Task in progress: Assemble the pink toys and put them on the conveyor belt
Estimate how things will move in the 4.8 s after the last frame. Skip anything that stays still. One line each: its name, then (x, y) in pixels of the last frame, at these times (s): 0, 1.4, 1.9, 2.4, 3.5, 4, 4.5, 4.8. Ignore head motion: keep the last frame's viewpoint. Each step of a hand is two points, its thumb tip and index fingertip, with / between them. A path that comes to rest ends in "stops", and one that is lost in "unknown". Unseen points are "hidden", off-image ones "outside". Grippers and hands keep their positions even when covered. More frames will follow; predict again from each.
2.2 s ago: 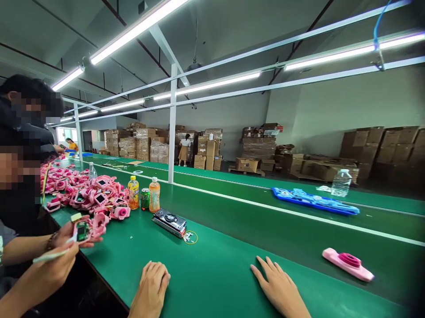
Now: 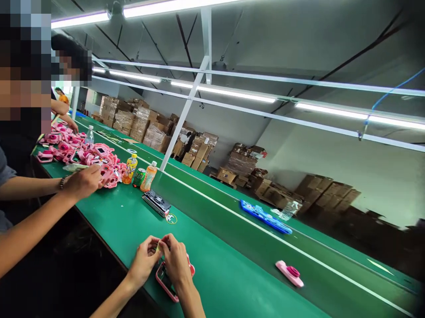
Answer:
pink toy camera: (170, 281) (169, 273) (170, 281) (163, 278) (166, 272) (168, 272) (165, 255) (160, 251)
left hand: (166, 247)/(163, 244) (166, 250)/(167, 249) (171, 272)/(175, 269) (164, 267)/(165, 273) (155, 288)/(169, 281) (156, 297)/(171, 278) (153, 246)/(161, 239) (150, 238)/(159, 235)

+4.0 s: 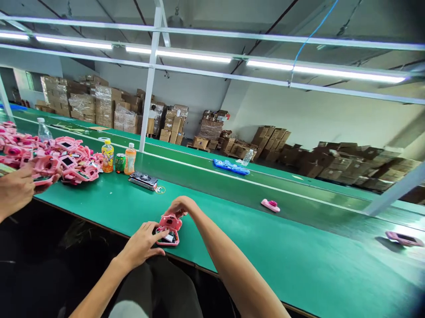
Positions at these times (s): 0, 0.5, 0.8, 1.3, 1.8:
pink toy camera: (169, 230) (161, 218) (156, 217) (155, 212) (162, 210)
left hand: (163, 249)/(171, 232) (150, 213)/(156, 207) (146, 208)/(153, 204) (147, 207)/(147, 202) (155, 204)/(154, 204)
right hand: (159, 208)/(169, 211) (164, 210)/(160, 209) (155, 209)/(149, 206) (155, 218)/(156, 218) (166, 217)/(165, 218)

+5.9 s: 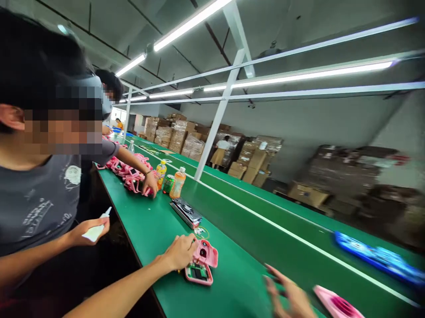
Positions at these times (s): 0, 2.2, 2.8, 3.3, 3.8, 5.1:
pink toy camera: (202, 263) (209, 271) (209, 271) (209, 271) (188, 267) (183, 267)
left hand: (194, 237)/(196, 241) (202, 275)/(199, 273) (204, 275)/(199, 275) (200, 275)/(198, 274) (196, 260)/(197, 277) (199, 317)/(217, 292)

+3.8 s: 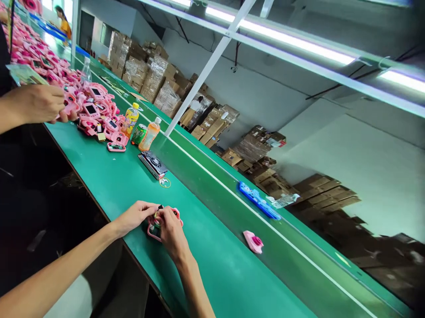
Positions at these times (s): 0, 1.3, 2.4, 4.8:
pink toy camera: (161, 224) (155, 222) (164, 216) (164, 236)
left hand: (163, 209)/(161, 220) (159, 247)/(178, 231) (158, 227)/(162, 235) (154, 253)/(166, 239)
right hand: (160, 218)/(156, 224) (180, 292)/(176, 262) (171, 244)/(162, 234) (218, 261)/(217, 256)

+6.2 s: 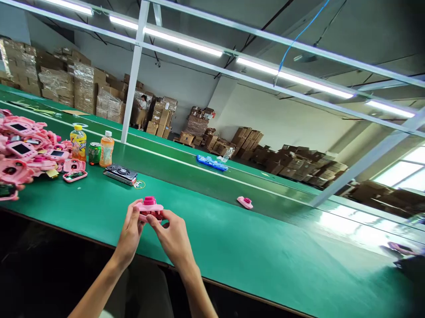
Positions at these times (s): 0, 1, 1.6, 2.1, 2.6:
pink toy camera: (149, 208) (168, 195) (196, 180) (206, 181) (206, 181)
pink toy camera: hidden (98, 194) (99, 196) (173, 216) (173, 216)
left hand: (136, 204)/(143, 201) (147, 209)/(144, 201) (88, 191)/(88, 190) (149, 215)/(148, 209) (152, 227)/(149, 226)
right hand: (147, 217)/(147, 219) (166, 210)/(167, 211) (192, 185)/(198, 184) (179, 214)/(174, 209) (146, 223)/(145, 223)

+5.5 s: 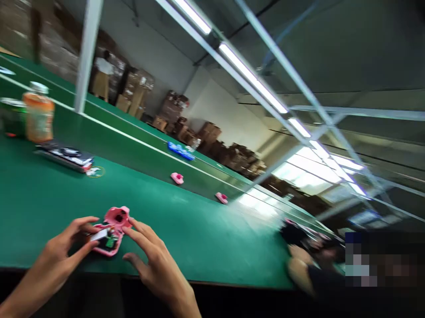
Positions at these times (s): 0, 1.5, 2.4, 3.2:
pink toy camera: (112, 231) (105, 228) (89, 236) (111, 230)
left hand: (95, 240)/(94, 222) (95, 250)/(113, 233) (78, 229)/(81, 210) (91, 209)/(104, 195)
right hand: (126, 256)/(120, 229) (110, 254)/(99, 238) (112, 206)/(106, 203) (106, 231)/(110, 224)

